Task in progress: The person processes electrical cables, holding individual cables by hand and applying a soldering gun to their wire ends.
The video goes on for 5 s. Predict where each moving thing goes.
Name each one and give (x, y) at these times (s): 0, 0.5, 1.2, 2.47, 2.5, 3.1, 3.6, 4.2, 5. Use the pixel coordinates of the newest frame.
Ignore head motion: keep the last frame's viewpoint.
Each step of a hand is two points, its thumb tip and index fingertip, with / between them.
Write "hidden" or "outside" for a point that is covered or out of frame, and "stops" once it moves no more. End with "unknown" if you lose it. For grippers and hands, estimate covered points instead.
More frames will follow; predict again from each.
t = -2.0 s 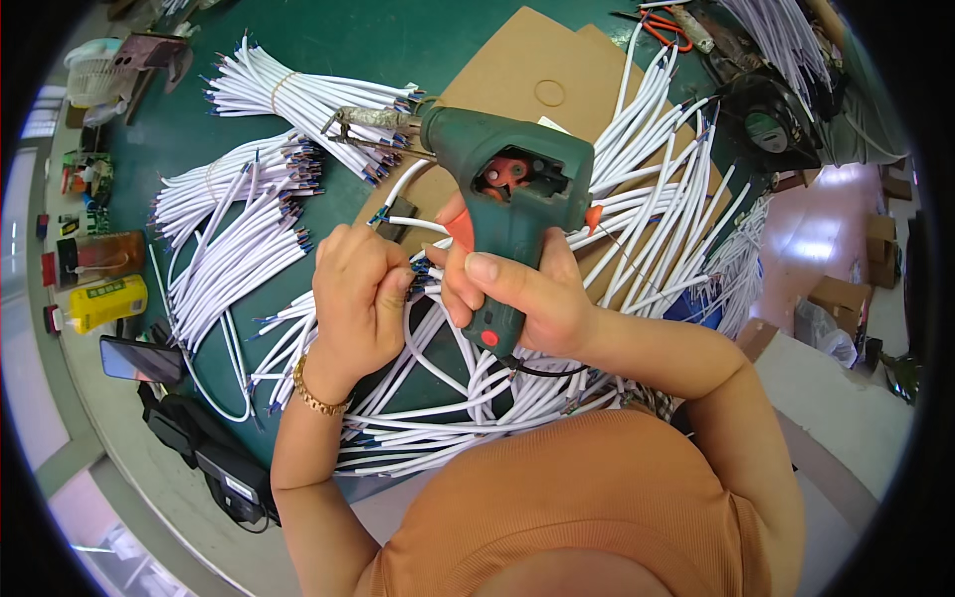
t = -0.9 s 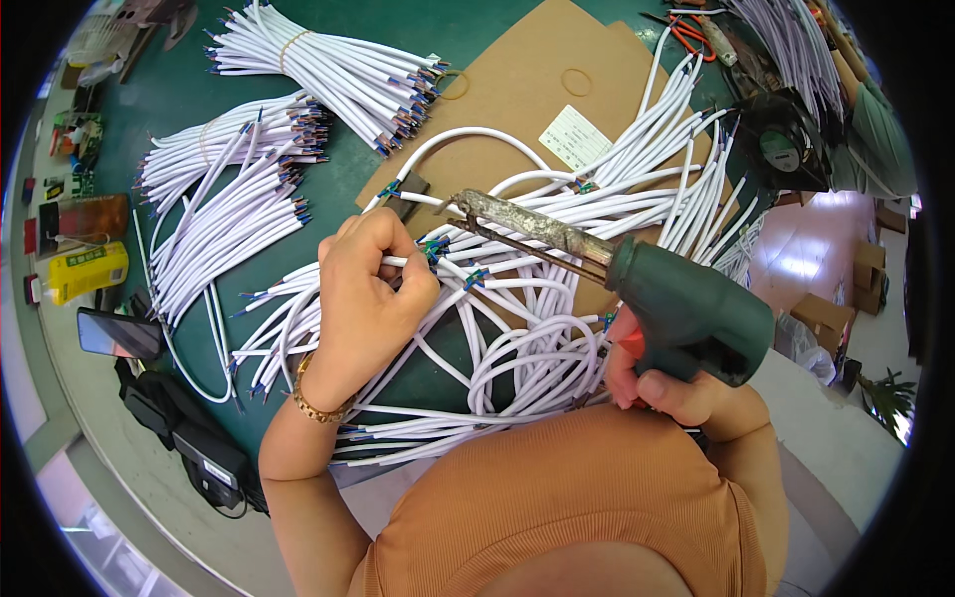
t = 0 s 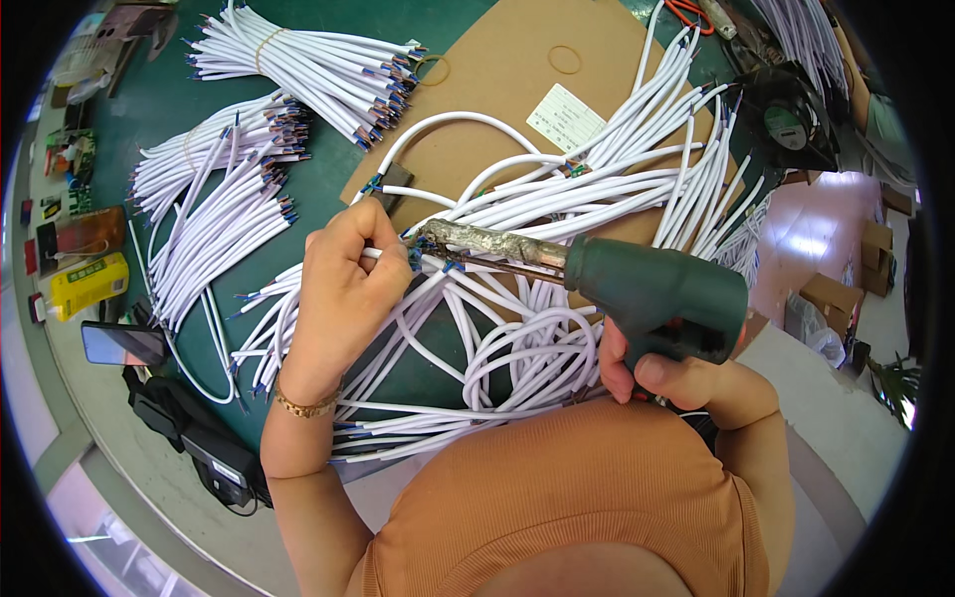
green soldering gun: (639, 287) (717, 247) (614, 104) (548, 182) (546, 182) (523, 178) (497, 164) (473, 164) (626, 314)
white cable with colored wire ends: (407, 255) (407, 255) (521, 357) hidden hidden hidden hidden hidden hidden
left hand: (397, 250)/(388, 259) (399, 246)/(386, 257) (497, 413)/(538, 371) (388, 284)/(386, 269) (392, 278)/(388, 264) (373, 266)/(371, 264) (391, 282)/(368, 281) (377, 290)/(366, 288) (378, 276)/(364, 272)
right hand: (630, 366)/(627, 376) (713, 331)/(647, 273) (624, 145)/(478, 146) (532, 253)/(483, 219) (533, 254)/(485, 220) (514, 253)/(459, 225) (502, 233)/(437, 204) (476, 235)/(415, 213) (604, 432)/(571, 329)

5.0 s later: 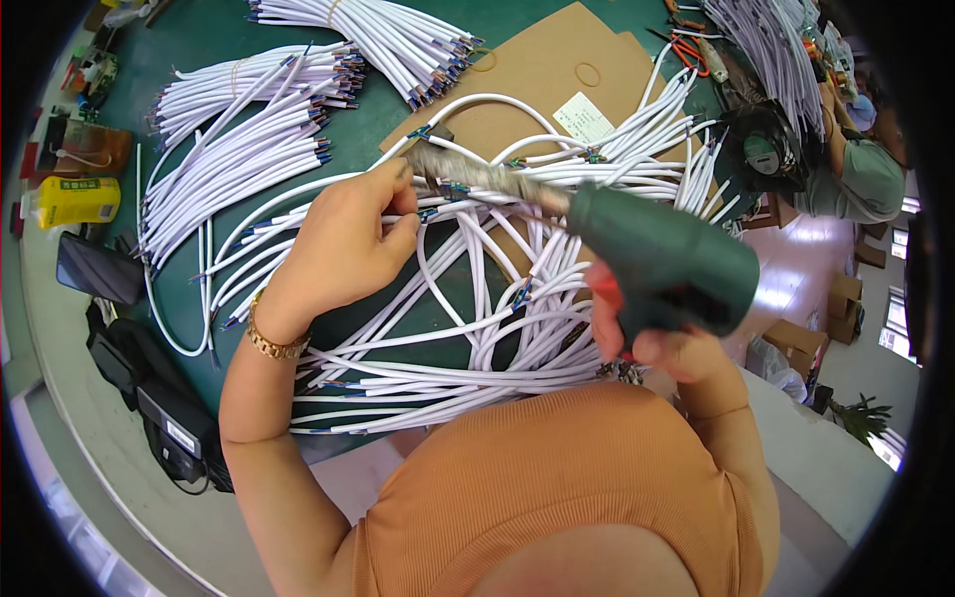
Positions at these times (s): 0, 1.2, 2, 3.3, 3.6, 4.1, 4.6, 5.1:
green soldering gun: (645, 254) (619, 287) (634, 297) (586, 138) (551, 121) (542, 122) (550, 121) (659, 129)
left hand: (405, 222)/(393, 214) (410, 223)/(397, 214) (407, 225)/(394, 219) (421, 191)/(430, 169) (422, 194)/(428, 182) (429, 207)/(414, 205) (436, 207)/(414, 200) (435, 206)/(423, 203)
right hand: (633, 356)/(590, 278) (597, 359)/(588, 333) (597, 366)/(585, 317) (563, 187)/(530, 177) (529, 172)/(505, 160) (528, 171)/(498, 161) (520, 178)/(499, 163) (661, 195)/(605, 163)

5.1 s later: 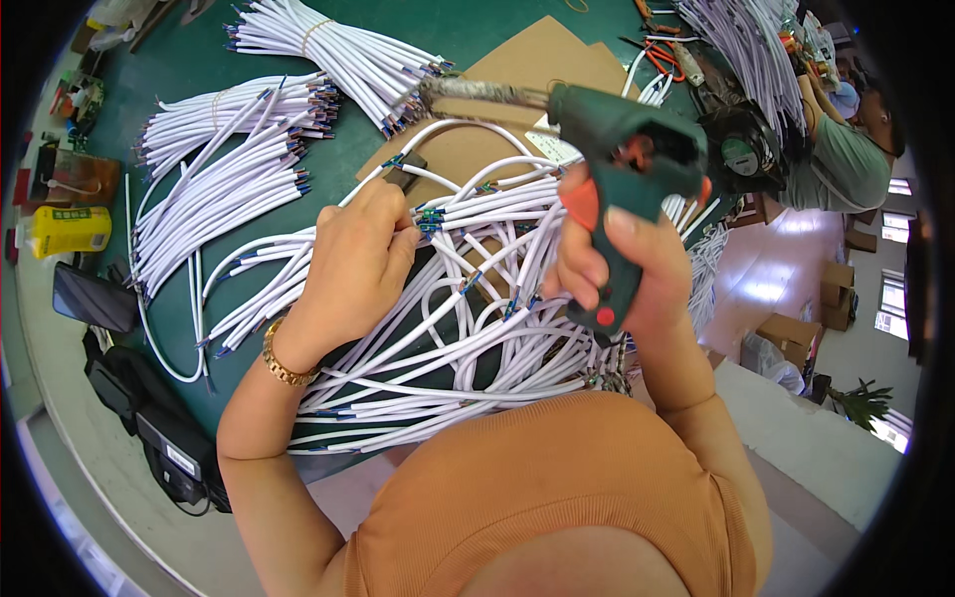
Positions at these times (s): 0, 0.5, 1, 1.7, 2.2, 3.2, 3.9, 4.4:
green soldering gun: (621, 146) (629, 297) (619, 307) (619, 317) (682, 201) (538, 149) (488, 147) (620, 122)
white cable with colored wire ends: hidden hidden hidden hidden hidden (418, 215) (411, 233) (412, 236)
left hand: (410, 233)/(397, 232) (413, 236)/(401, 234) (411, 241)/(402, 235) (413, 240)/(402, 236) (412, 239)/(400, 238) (396, 216)/(397, 208) (396, 237)/(385, 236) (397, 241)/(390, 239)
right hand: (624, 213)/(569, 184) (596, 363)/(582, 326) (586, 367)/(580, 353) (587, 371)/(586, 367) (644, 284)/(599, 209) (520, 208)/(494, 196) (473, 202)/(441, 191) (650, 173)/(580, 163)

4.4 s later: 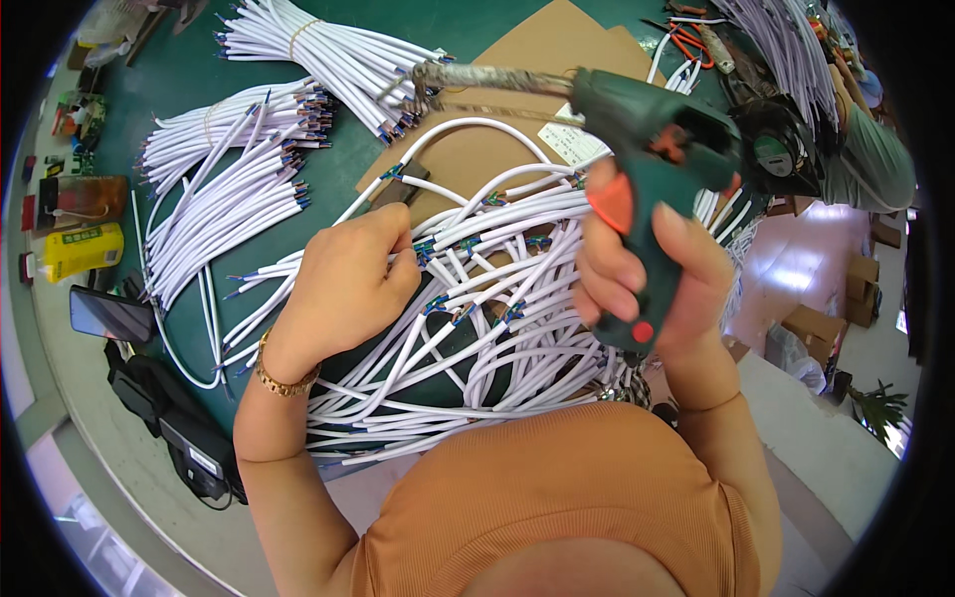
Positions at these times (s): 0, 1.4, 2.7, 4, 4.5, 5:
green soldering gun: (645, 134) (627, 286) (623, 315) (709, 251) (622, 145) (541, 160)
white cable with colored wire ends: (418, 249) (422, 257) (422, 255) (418, 249) (520, 369) hidden
left hand: (403, 255)/(395, 252) (406, 260)/(394, 258) (406, 259)/(394, 258) (409, 264)/(399, 264) (486, 431)/(513, 405) (391, 255)/(389, 242)
right hand: (677, 198)/(597, 182) (610, 355)/(608, 363) (596, 378)/(598, 383) (680, 329)/(638, 272) (619, 171)/(587, 186) (507, 206)/(487, 192)

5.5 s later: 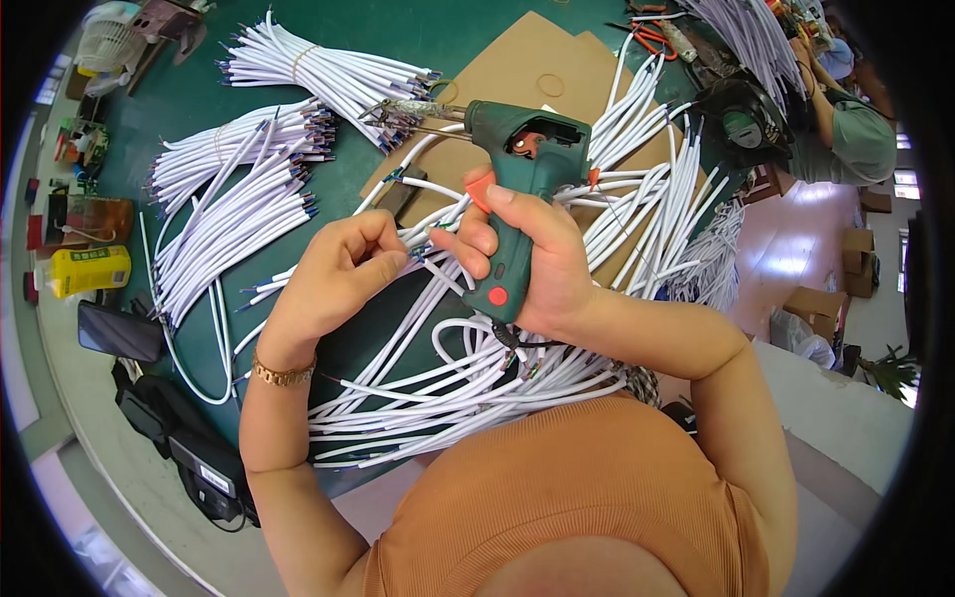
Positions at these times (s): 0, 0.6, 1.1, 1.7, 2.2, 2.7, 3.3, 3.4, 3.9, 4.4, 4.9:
green soldering gun: (521, 146) (590, 99) (646, 222) (632, 258) (632, 283) (640, 287) (636, 289) (636, 289) (679, 258) (645, 102) (638, 239)
white cable with colored wire ends: (415, 254) (424, 256) (428, 246) (432, 248) (433, 246) (435, 245) (434, 246) (435, 245) (438, 244) (511, 328) hidden
left hand: (402, 255)/(388, 265) (414, 267)/(406, 268) (415, 257)/(408, 255) (416, 261)/(410, 258) (418, 260)/(410, 255) (419, 259)/(410, 254) (419, 258)/(410, 253) (418, 258)/(410, 253) (428, 257)/(424, 248) (495, 372)/(504, 321) (478, 322)/(477, 319)
right hand: (502, 183)/(473, 182) (586, 130)/(534, 113) (611, 303)/(592, 249) (619, 322)/(604, 313) (608, 345)/(614, 341) (608, 353)/(608, 338) (604, 353)/(586, 310) (605, 358)/(587, 323) (627, 336)/(609, 283) (659, 124)/(619, 131) (612, 297)/(596, 253)

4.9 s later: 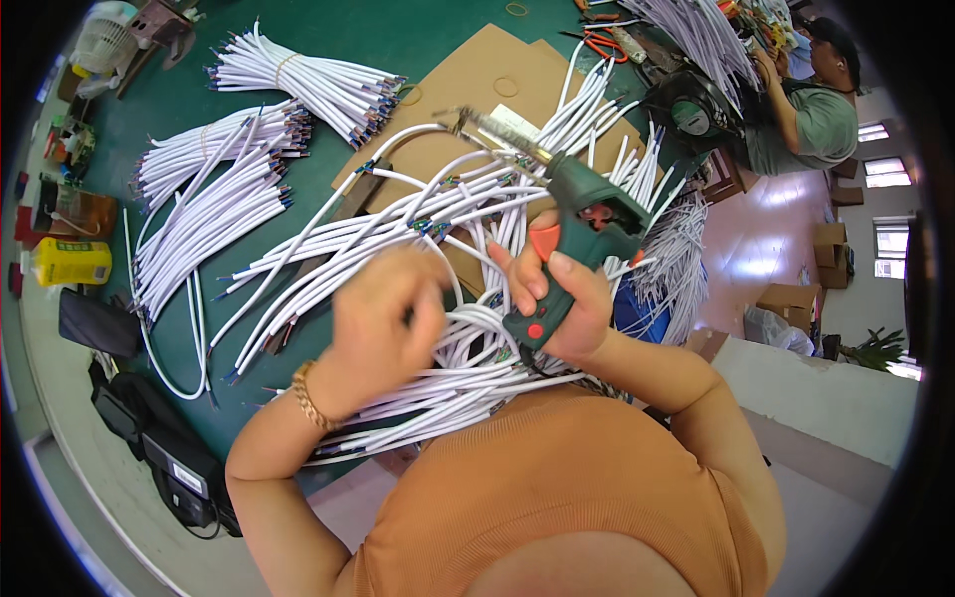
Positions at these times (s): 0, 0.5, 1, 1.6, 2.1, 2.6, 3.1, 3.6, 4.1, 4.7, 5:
green soldering gun: (585, 206) (546, 160) (438, 127) (520, 93) (586, 233) (569, 259) (570, 281) (586, 281) (572, 289) (600, 237) (637, 194)
white cable with colored wire ends: hidden (412, 237) (389, 242) (392, 245) (396, 245) (397, 245) (397, 246) (399, 244) (398, 246) (398, 244) (393, 251)
left hand: (441, 294)/(440, 291) (402, 247)/(396, 249) (383, 247)/(369, 250) (382, 257)/(371, 257) (383, 261)/(374, 257) (385, 259)/(377, 249) (384, 258)/(375, 251) (387, 257)/(377, 252) (388, 259)/(377, 253) (389, 257)/(378, 253) (385, 262)/(371, 250)
right hand: (565, 261)/(547, 223) (522, 215)/(489, 188) (435, 163)/(407, 169) (541, 123)/(488, 119) (568, 303)/(545, 264) (563, 319)/(571, 322) (563, 338)/(551, 324) (571, 337)/(548, 320) (568, 344)/(548, 328) (572, 308)/(556, 272) (607, 258)/(586, 222)

